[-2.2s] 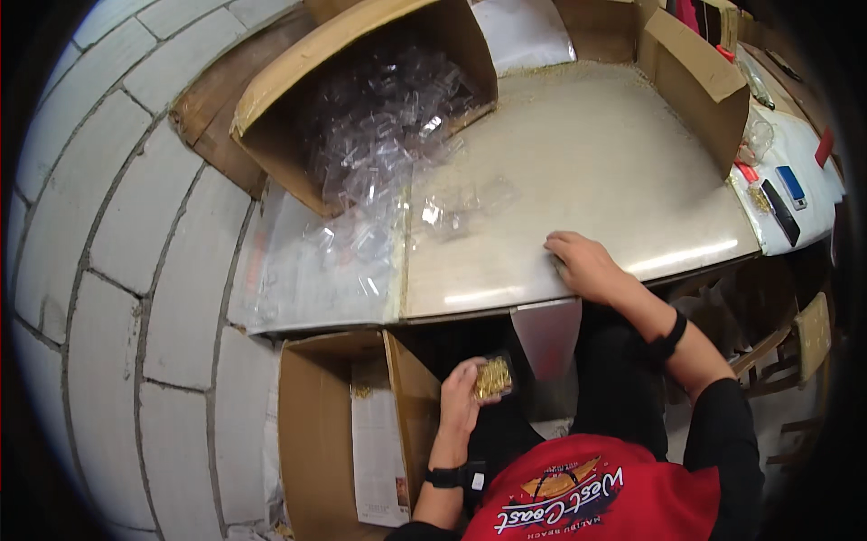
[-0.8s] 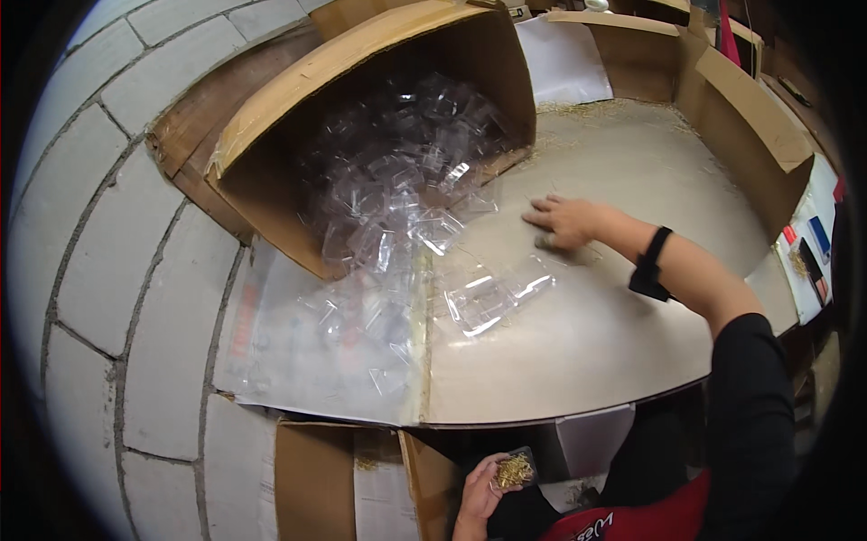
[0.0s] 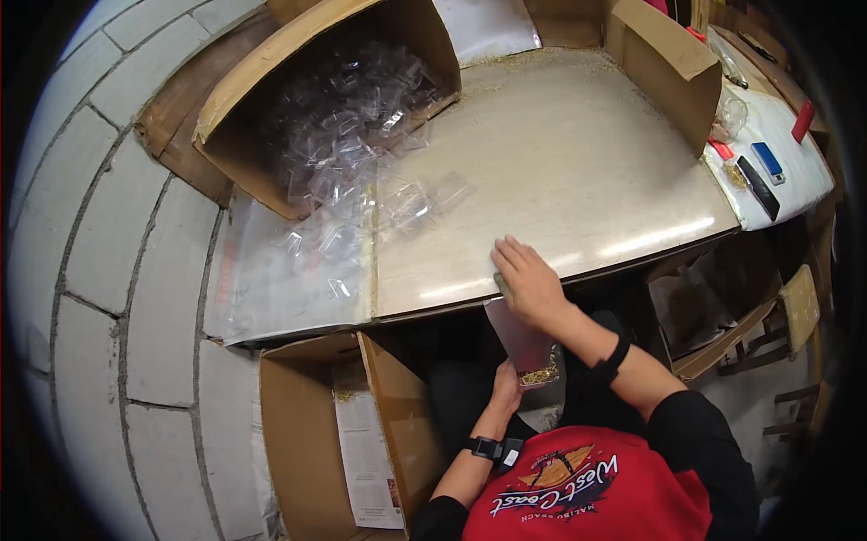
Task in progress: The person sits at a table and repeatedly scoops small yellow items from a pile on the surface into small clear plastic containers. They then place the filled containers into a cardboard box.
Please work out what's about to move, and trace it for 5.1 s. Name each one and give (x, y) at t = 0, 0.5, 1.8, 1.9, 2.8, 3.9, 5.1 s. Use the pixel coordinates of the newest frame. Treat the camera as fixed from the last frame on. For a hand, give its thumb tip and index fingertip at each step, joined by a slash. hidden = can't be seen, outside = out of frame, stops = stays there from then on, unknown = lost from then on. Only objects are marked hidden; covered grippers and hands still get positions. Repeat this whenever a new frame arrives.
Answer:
clear plastic container of gold pins: (538, 372) (536, 391) (530, 372) (536, 378) (521, 357) (326, 389) hidden
left hand: (516, 353)/(531, 351) (519, 369)/(536, 373) (514, 357)/(526, 349) (519, 360)/(530, 352) (500, 340)/(512, 335) (303, 395)/(317, 384) (384, 404)/(389, 405)
right hand: (499, 284)/(497, 254) (581, 358)/(572, 348) (550, 359)/(545, 336) (543, 351)/(538, 339) (520, 369)/(516, 329) (573, 295)/(559, 265) (626, 121)/(630, 114)

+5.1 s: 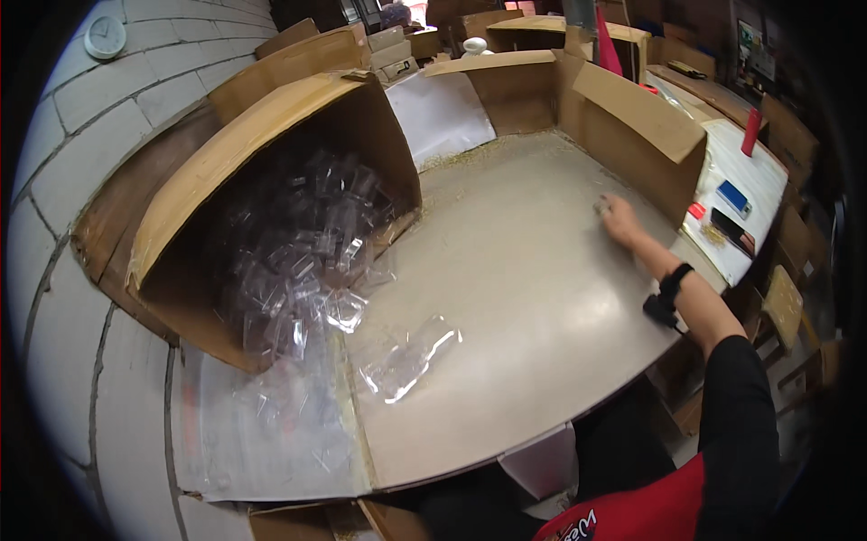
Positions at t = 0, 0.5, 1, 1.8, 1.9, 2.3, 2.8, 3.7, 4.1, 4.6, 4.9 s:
clear plastic container of gold pins: hidden hidden hidden (355, 352) (353, 351) (374, 437) outside (549, 488) (555, 495) (543, 512) (534, 516)
pile of small gold pins: (458, 160) (452, 161) (460, 240) (531, 308) (536, 313) (548, 353) (527, 325) (524, 391) (519, 371) (507, 324) (507, 324)
left hand: (388, 537)/(392, 536) outside (287, 524)/(283, 517) (385, 369)/(360, 338) (377, 369)/(356, 345) (395, 434)/(388, 429) outside (524, 476)/(543, 466) (528, 480)/(546, 472) (529, 501)/(541, 496) (519, 505)/(525, 496)
right hand: (599, 210)/(601, 199) (456, 172)/(467, 156) (485, 308)/(476, 273) (532, 363)/(517, 328) (535, 376)/(520, 339) (540, 357)/(538, 321) (510, 378)/(511, 331) (540, 419)/(537, 391) (546, 428)/(539, 400) (594, 478)/(581, 466) (561, 528)/(539, 518)

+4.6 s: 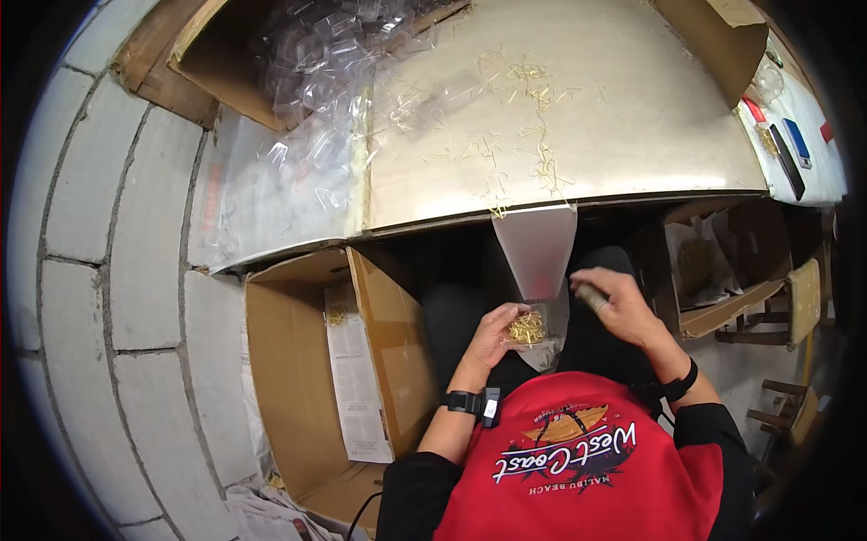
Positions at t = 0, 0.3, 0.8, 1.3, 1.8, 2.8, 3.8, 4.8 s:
clear plastic container of gold pins: (524, 327) (513, 318) (516, 300) (514, 311) (517, 309) (496, 320) (542, 311) (533, 315)
left hand: (515, 308)/(528, 309) (502, 300)/(511, 293) (492, 286)/(496, 279) (493, 288)/(513, 287) (505, 290)/(513, 288) (483, 318)/(491, 302) (518, 282)/(540, 285) (521, 292)/(535, 284)
right hand: (584, 298)/(575, 276) (535, 347)/(518, 327) (527, 314)/(529, 319) (537, 302)/(537, 290) (542, 299)/(547, 296) (512, 219)/(511, 196) (560, 270)/(543, 248) (565, 297)/(558, 279)

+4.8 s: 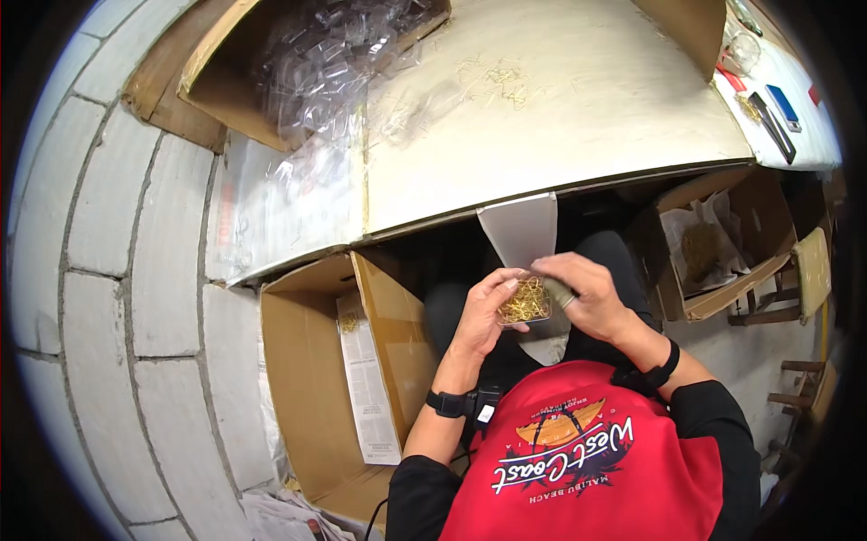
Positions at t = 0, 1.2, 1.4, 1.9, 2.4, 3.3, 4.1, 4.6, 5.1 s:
clear plastic container of gold pins: (523, 300) (520, 267) (518, 275) (517, 277) (457, 264) (400, 323) hidden hidden hidden
pile of small gold pins: (504, 81) (504, 81) (504, 81) (504, 81) (504, 81) (504, 81) (490, 79) (489, 99) (489, 99)
left hand: (512, 280)/(525, 273) (501, 257)/(507, 245) (514, 265)/(510, 252) (483, 259)/(513, 251) (424, 243)/(460, 232) (389, 330)/(388, 326) (329, 331)/(324, 323) (393, 169)/(393, 148) (446, 124)/(432, 93)
right hand: (552, 280)/(542, 263) (556, 256)/(546, 227) (543, 264)/(538, 257) (541, 291)/(532, 244) (488, 305)/(459, 258) (534, 210)/(502, 176) (491, 85)/(499, 64) (565, 14)/(573, 5) (546, 10)/(554, 0)

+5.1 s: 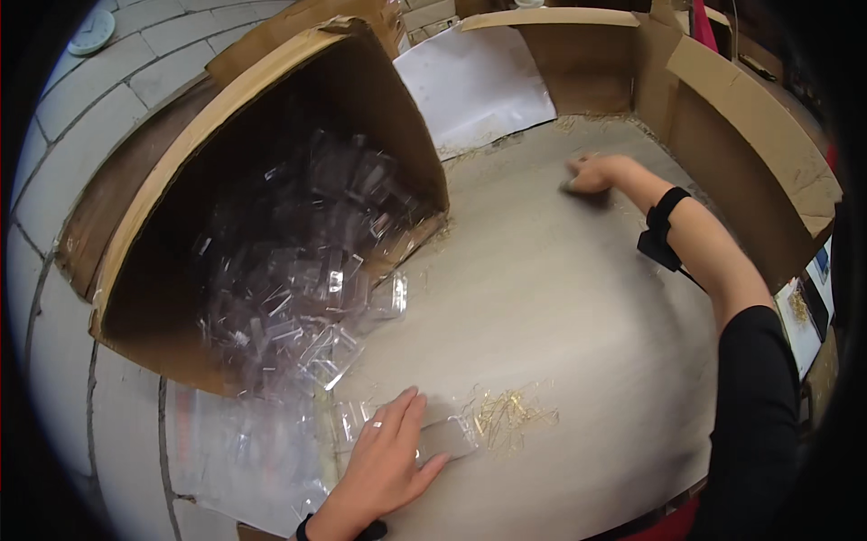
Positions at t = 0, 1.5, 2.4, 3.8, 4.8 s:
clear plastic container of gold pins: (444, 438) outside outside outside outside
empty clear plastic container: hidden hidden hidden (374, 309) (487, 477)
pile of small gold pins: (504, 417) (528, 462) outside hidden hidden
left hand: (442, 454)/(420, 403) outside outside (526, 537)/(532, 529) (526, 540)/(538, 530)
right hand: (564, 191)/(568, 166) (519, 452)/(510, 413) outside (417, 326)/(414, 287) (554, 478)/(551, 442)

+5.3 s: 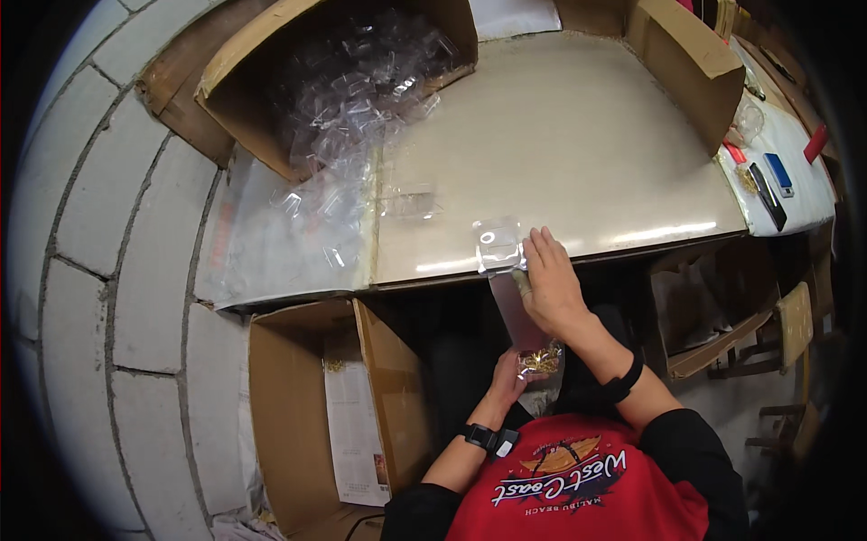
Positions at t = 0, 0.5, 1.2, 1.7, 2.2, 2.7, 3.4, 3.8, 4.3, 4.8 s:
clear plastic container of gold pins: (539, 361) (540, 363) (528, 372) (511, 366) (527, 359) (540, 349) (528, 348) (533, 339) (531, 339) (521, 338)
empty clear plastic container: (499, 245) (492, 192) (484, 180) stops
left hand: (523, 342)/(540, 342) (521, 344)/(539, 344) (513, 354)/(529, 356) (495, 347)/(512, 344) (508, 337)/(524, 336) (515, 329)/(529, 327) (503, 331)/(522, 328) (522, 351)/(522, 321) (513, 338)/(521, 320) (509, 337)/(513, 312)
right hand: (520, 272)/(527, 237) (483, 213)/(499, 170) (571, 333)/(562, 318) (536, 375)/(524, 353) (537, 335)/(531, 337) (545, 331)/(545, 324) (538, 331)/(535, 325) (560, 314)/(548, 311) (553, 341)/(553, 305) (537, 360)/(532, 317)

